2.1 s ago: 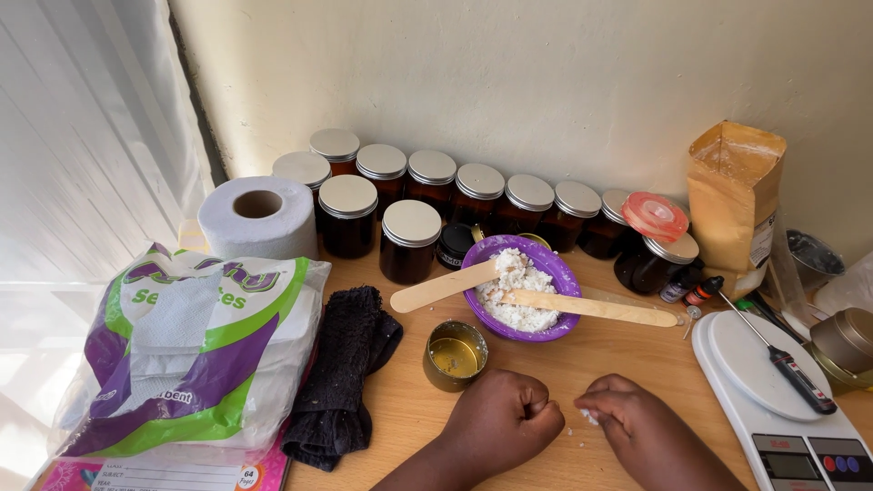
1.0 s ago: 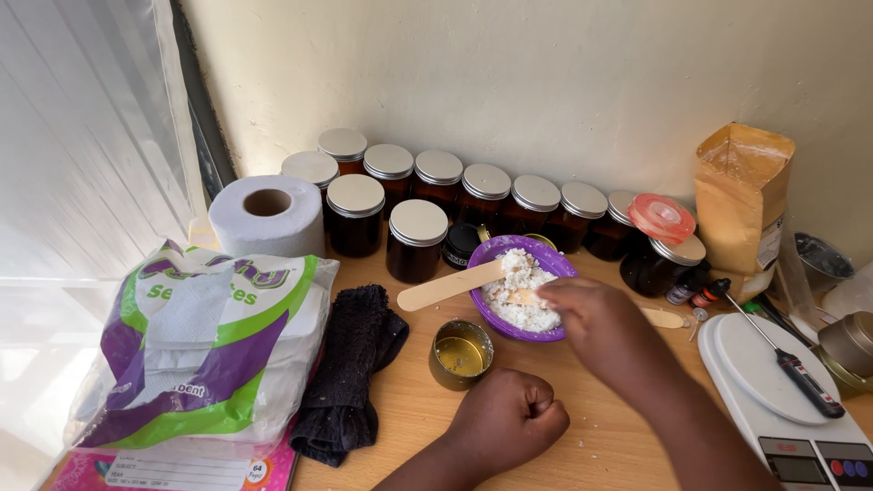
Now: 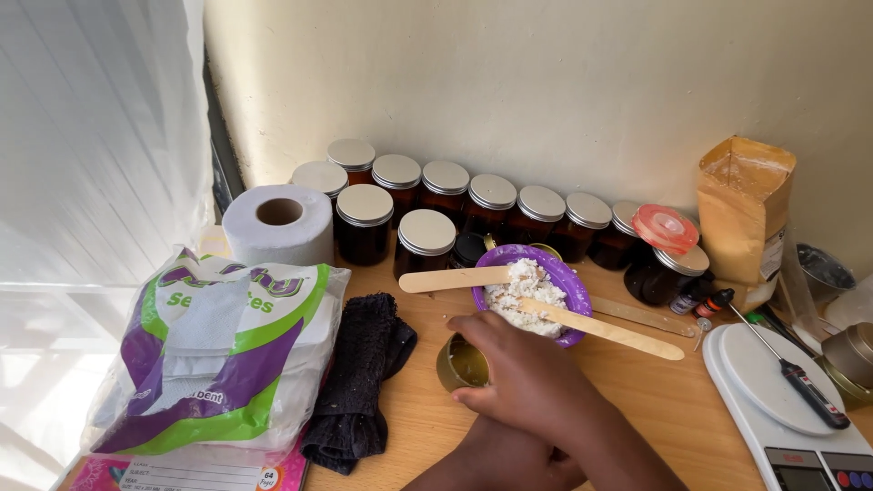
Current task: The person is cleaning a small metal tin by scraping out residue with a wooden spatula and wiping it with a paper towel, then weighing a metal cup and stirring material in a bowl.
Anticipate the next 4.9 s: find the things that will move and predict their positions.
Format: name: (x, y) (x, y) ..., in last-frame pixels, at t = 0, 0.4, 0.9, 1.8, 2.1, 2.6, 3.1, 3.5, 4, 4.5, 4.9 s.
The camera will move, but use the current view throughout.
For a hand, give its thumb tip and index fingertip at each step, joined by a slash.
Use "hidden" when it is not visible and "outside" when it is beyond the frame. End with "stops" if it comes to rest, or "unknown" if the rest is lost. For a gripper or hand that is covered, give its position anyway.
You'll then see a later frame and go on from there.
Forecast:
small gold metal tin: (464, 363) (702, 406) (631, 377) (611, 363) (611, 363) (611, 363) (611, 363) (611, 363) (610, 367) (607, 363) (608, 359)
gold tin lid: (490, 243) (490, 243) (490, 243) (488, 241) (482, 243) (509, 215) (828, 283) (675, 355) (628, 359) (620, 356) (617, 355)
left hand: (569, 459)/(567, 430) (556, 386)/(522, 430) (514, 346)/(487, 390) (513, 348)/(485, 387) (515, 347)/(489, 388) stops
right hand: (459, 400)/(451, 322) (686, 438)/(674, 358) (632, 410)/(639, 358) (482, 240)/(503, 235) (474, 244)/(498, 243) (511, 195)/(521, 198) outside/(824, 259) (652, 374)/(682, 330) (612, 368)/(623, 329) (606, 367)/(609, 326) (603, 369)/(610, 328)

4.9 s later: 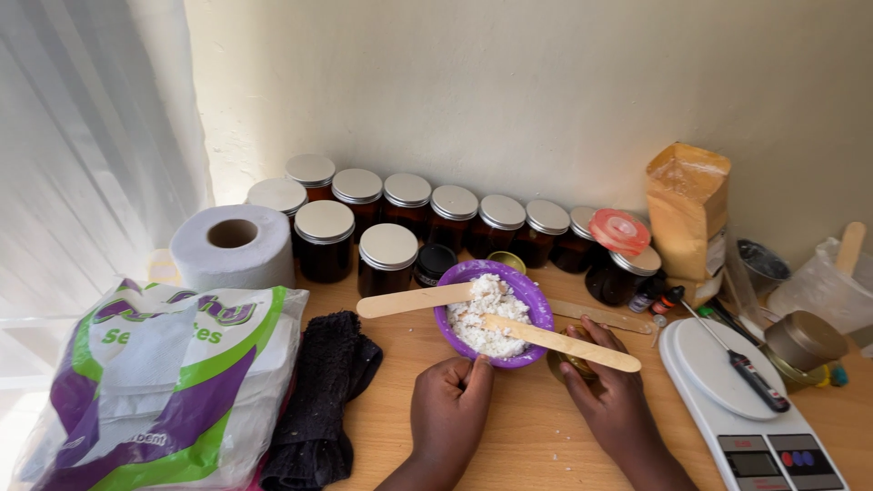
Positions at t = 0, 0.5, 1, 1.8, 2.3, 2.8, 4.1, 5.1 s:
small gold metal tin: (569, 363) (628, 359) (620, 365) (698, 395) (575, 338) (529, 360) (433, 390) (383, 365)
gold tin lid: (580, 357) (639, 351) (631, 357) (733, 391) (592, 326) (549, 345) (422, 371) (384, 348)
dark knitted cloth: (322, 396) (322, 396) (322, 396) (312, 384) (314, 379) (365, 398) (464, 473) (596, 413)
left hand: (485, 360)/(458, 402) (495, 358)/(474, 406) (462, 339)/(471, 348) (372, 375)/(349, 326) (345, 379)/(333, 345) (364, 356)/(338, 317) (441, 396)/(423, 353) (417, 369)/(355, 321)
right hand: (568, 371)/(573, 331) (605, 366)/(659, 332) (603, 375)/(642, 338) (689, 423)/(752, 355) (561, 361)/(608, 295) (529, 376)/(551, 313) (478, 399)/(458, 362) (621, 361)/(602, 317)

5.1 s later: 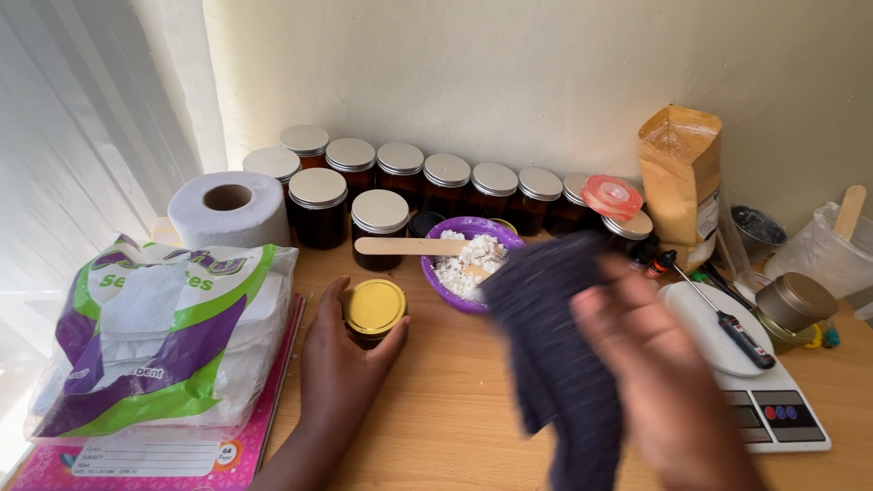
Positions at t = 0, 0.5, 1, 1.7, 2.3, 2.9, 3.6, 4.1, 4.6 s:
small gold metal tin: (372, 321) (364, 314) (359, 313) (357, 293) (340, 287) (380, 323) (410, 327) stops
gold tin lid: (374, 306) (364, 301) (359, 300) (348, 286) (324, 281) (378, 311) (411, 313) stops
dark knitted cloth: (562, 348) (667, 344) (566, 366) (431, 391) (337, 349) (302, 328) (318, 312) (309, 306) (309, 306)
left hand: (404, 323)/(345, 279) (392, 316)/(339, 280) (389, 312)/(340, 283) (384, 295)/(330, 270) (361, 295)/(303, 262) (411, 326)/(363, 291) (374, 368)/(345, 328) (380, 326)/(377, 309) (390, 325)/(382, 363)
right hand: (591, 303)/(577, 267) (660, 314)/(667, 299) (562, 377)/(562, 353) (425, 353)/(436, 366) (358, 308)/(356, 320) (448, 356)/(432, 346) (505, 347)/(490, 342) (425, 359)/(426, 378) (163, 339)/(164, 343)

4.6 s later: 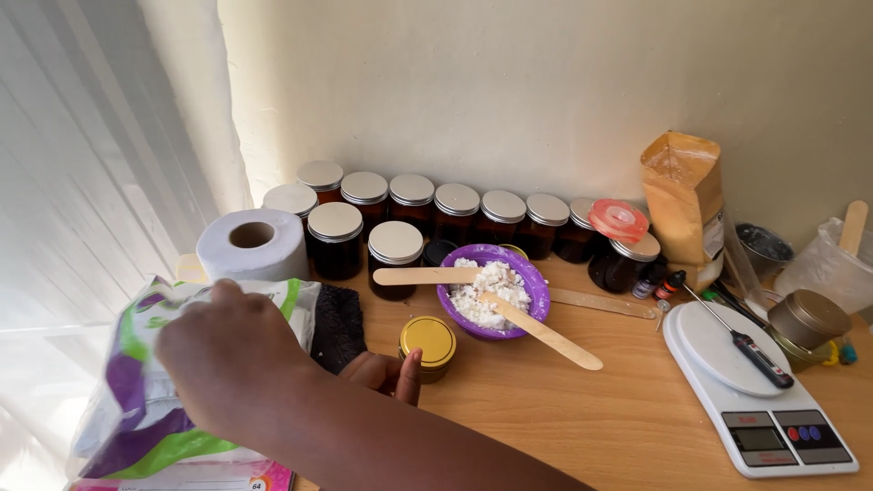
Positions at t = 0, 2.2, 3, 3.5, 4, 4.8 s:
white paper napkin: hidden (642, 459) (600, 417) (643, 365) (611, 347) (576, 427)
left hand: (413, 352)/(407, 390) (532, 472)/(547, 435) (510, 422)/(509, 422) (503, 419)/(503, 419) (504, 419)/(503, 422) (475, 380)/(449, 344)
right hand: (201, 374)/(202, 378) (622, 473)/(625, 431) (559, 417)/(546, 364) (593, 357)/(600, 315) (565, 352)/(556, 307) (532, 450)/(512, 395)

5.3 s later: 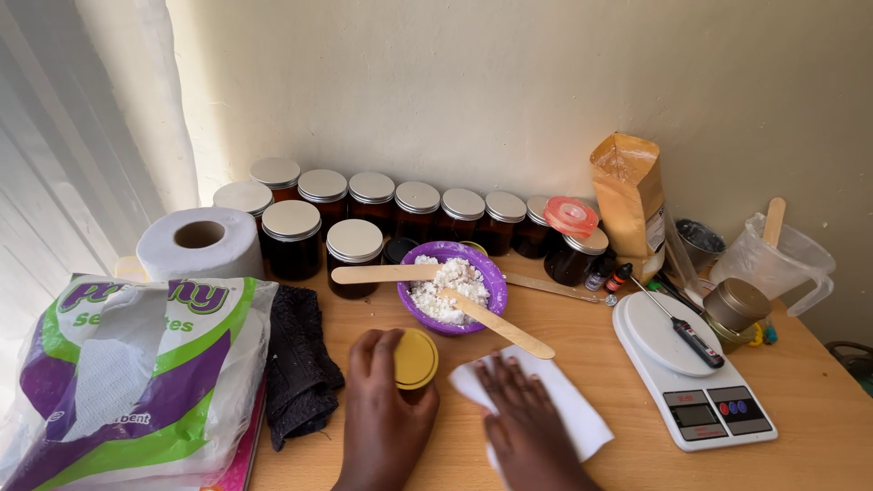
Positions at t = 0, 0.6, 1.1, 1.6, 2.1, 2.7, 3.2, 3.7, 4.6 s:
small gold metal tin: (412, 370) (325, 350) (339, 351) (384, 355) (369, 350) (399, 363) (372, 343) (373, 325) (373, 325)
gold tin lid: (412, 357) (321, 340) (336, 340) (383, 344) (357, 343) (398, 350) (370, 330) (373, 312) (373, 312)
white paper napkin: (532, 406) (396, 343) (434, 393) (515, 402) (424, 417) (581, 451) (622, 381) (546, 418) (434, 408)
left hand: (427, 382)/(397, 331) (363, 348)/(301, 339) (374, 352)/(311, 336) (412, 363)/(360, 331) (394, 363)/(335, 335) (407, 377)/(385, 328) (385, 371)/(385, 345) (454, 402)/(438, 361) (415, 391)/(409, 404)
right hand: (488, 415)/(478, 364) (354, 338)/(375, 301) (386, 425)/(354, 411) (485, 415)/(460, 384) (390, 461)/(376, 439) (575, 441)/(567, 449) (622, 334)/(626, 331) (526, 383)/(516, 376) (432, 389)/(424, 371)

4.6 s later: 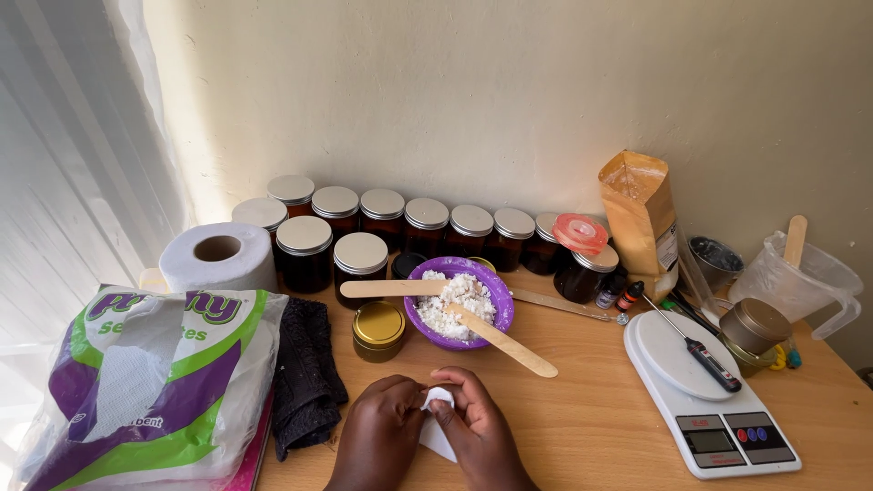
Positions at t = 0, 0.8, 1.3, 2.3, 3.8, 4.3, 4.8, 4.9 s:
white paper napkin: (438, 420) (482, 378) (455, 410) (424, 379) (410, 375) stops
white digital kitchen scale: (707, 393) (707, 393) (707, 393) (707, 393) (681, 418) (579, 427) (561, 420) (564, 417)
black digital probe thermometer: (708, 360) (708, 360) (708, 360) (708, 360) (684, 379) (584, 403) (560, 394) (566, 393)
left hand: (419, 402)/(413, 415) (408, 376)/(409, 360) (467, 419)/(458, 383) (405, 427)/(427, 399) (668, 444)/(626, 408) (525, 437)/(508, 439) (501, 436)/(498, 430) (499, 429)/(510, 406)
right hand: (435, 401)/(428, 382) (481, 406)/(491, 354) (457, 409)/(464, 385) (546, 372)/(543, 363) (741, 413)/(725, 410) (638, 433)/(621, 399) (616, 410)/(602, 417) (622, 409)/(611, 422)

